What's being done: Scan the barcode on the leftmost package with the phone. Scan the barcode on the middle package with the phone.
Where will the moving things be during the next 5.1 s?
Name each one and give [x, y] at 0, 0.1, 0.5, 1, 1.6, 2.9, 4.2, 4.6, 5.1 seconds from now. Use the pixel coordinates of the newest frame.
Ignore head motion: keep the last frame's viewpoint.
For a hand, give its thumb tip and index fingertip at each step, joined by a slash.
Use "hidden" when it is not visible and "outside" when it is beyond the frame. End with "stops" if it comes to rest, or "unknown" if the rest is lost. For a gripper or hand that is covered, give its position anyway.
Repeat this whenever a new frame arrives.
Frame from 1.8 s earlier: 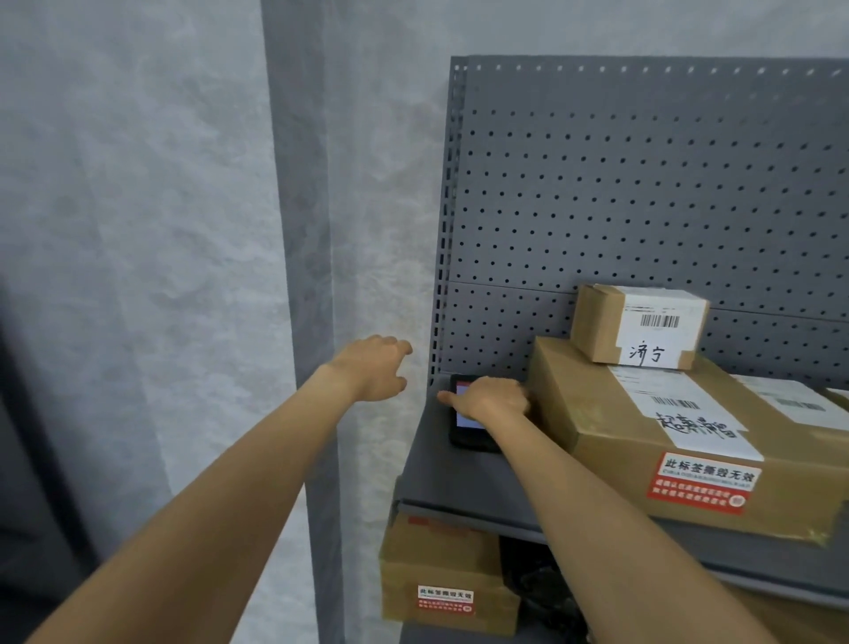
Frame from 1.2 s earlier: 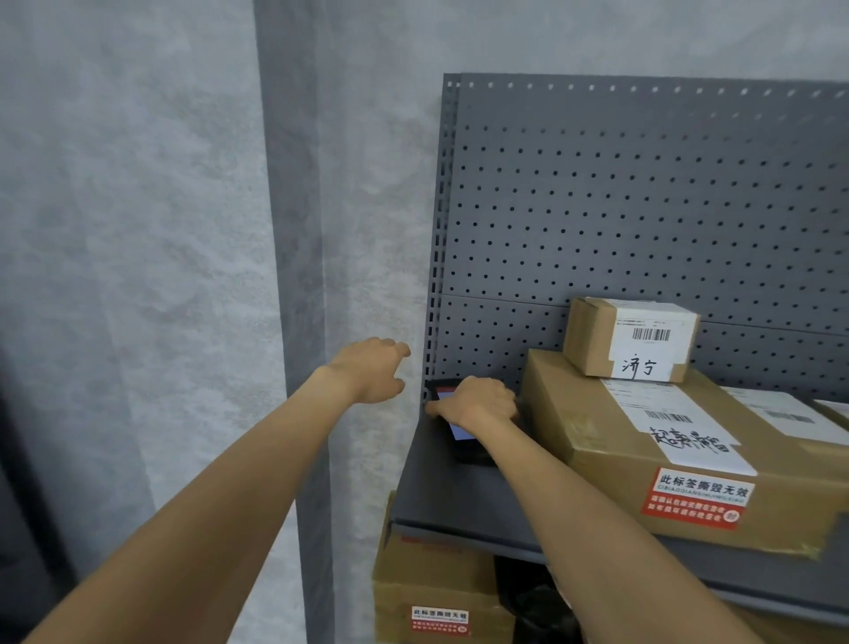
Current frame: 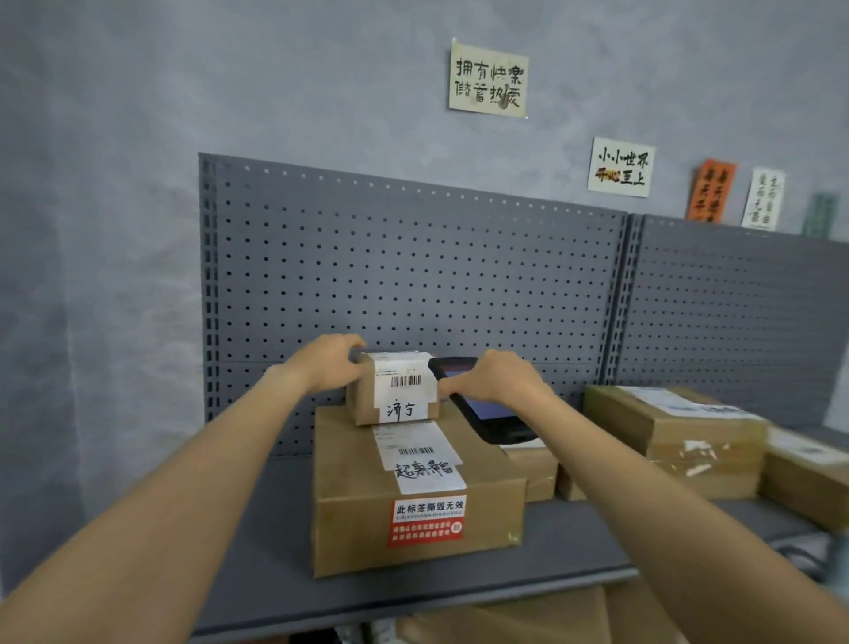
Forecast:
black phone: [483, 400] [481, 409] [460, 434] [461, 445] [474, 453] [594, 442] [604, 492] stops
small cardboard box with white barcode label: [533, 469] [533, 469] hidden hidden hidden [519, 453] [523, 429] stops
left hand: [368, 361]/[364, 340] [372, 366]/[367, 346] [372, 375]/[372, 354] [372, 375]/[373, 354] [372, 374]/[374, 353] [504, 414]/[497, 411] [517, 399]/[511, 385] [518, 400]/[514, 386] [509, 397]/[504, 385]
right hand: [436, 385]/[478, 390] [436, 395]/[480, 398] [417, 424]/[459, 424] [417, 433]/[460, 432] [426, 441]/[474, 439] [551, 431]/[598, 430] [548, 477]/[597, 478] [550, 479]/[600, 484] [554, 479]/[605, 480]

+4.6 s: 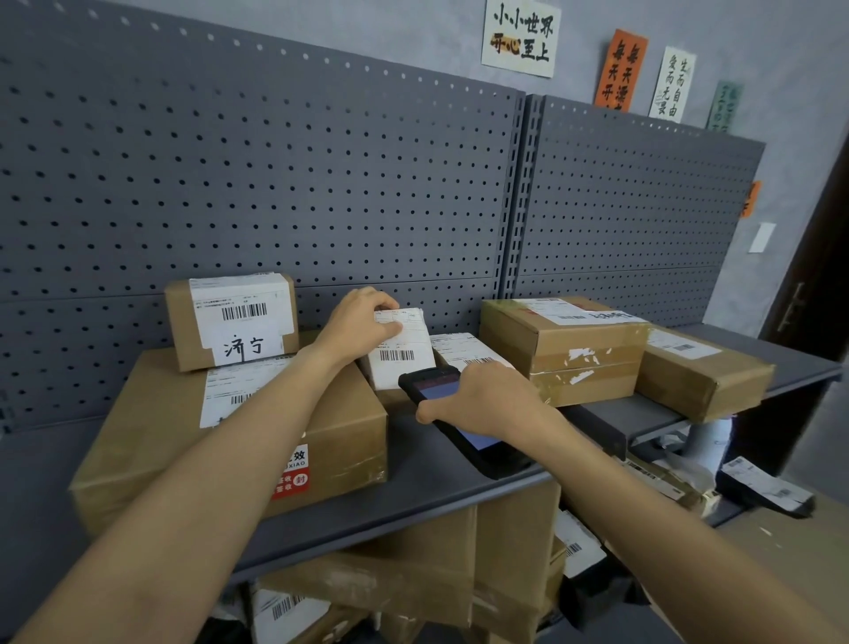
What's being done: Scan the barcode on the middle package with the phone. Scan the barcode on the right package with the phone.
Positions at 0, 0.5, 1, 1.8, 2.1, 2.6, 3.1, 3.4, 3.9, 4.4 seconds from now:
black phone: [467, 422] [471, 419] [490, 410] [526, 389] [524, 395] [540, 418] [545, 426] [545, 424] [537, 419] [547, 403]
small cardboard box with white barcode label: [397, 355] [394, 352] [397, 379] stops
narrow cardboard box with white barcode label: [464, 353] [464, 353] [464, 353] [472, 369] [472, 347] [473, 342] [471, 343] [470, 342] [467, 356] [463, 371]
left hand: [397, 322]/[396, 307] [389, 320]/[387, 307] [385, 338]/[381, 343] [453, 334]/[441, 341] [452, 317]/[444, 319] [452, 308]/[443, 300] [452, 307]/[444, 300] [450, 308]/[443, 300] [447, 318]/[440, 321] [445, 326]/[437, 324]
right hand: [413, 408]/[467, 408] [418, 407]/[471, 402] [442, 399]/[491, 397] [482, 379]/[530, 375] [480, 385]/[526, 380] [493, 405]/[544, 401] [497, 412]/[545, 408] [493, 410]/[551, 406] [491, 406]/[549, 400] [502, 392]/[550, 393]

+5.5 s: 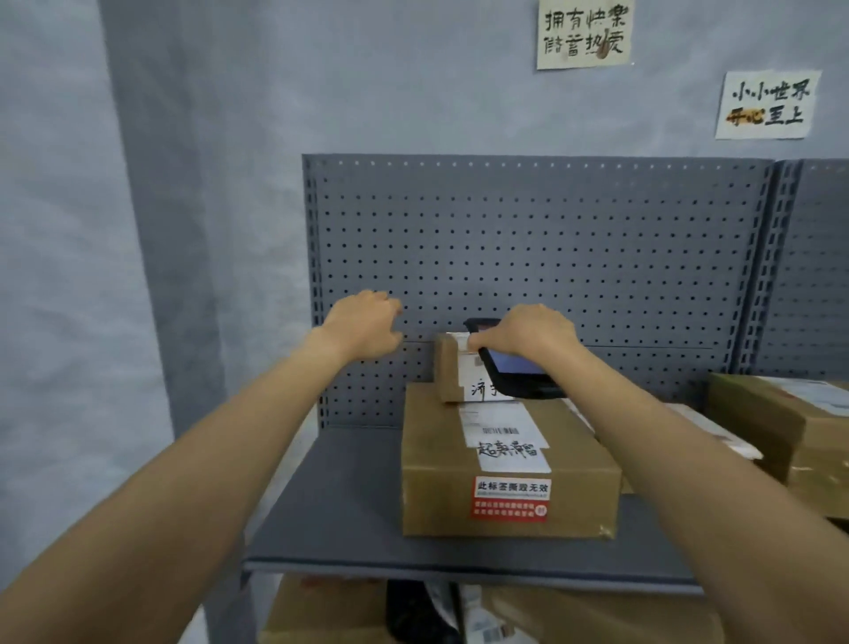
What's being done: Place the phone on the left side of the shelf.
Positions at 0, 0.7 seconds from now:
black phone: [513, 359] [368, 408]
left hand: [403, 328]/[398, 302] [281, 393]/[280, 373]
right hand: [466, 337]/[510, 350] [320, 395]/[365, 394]

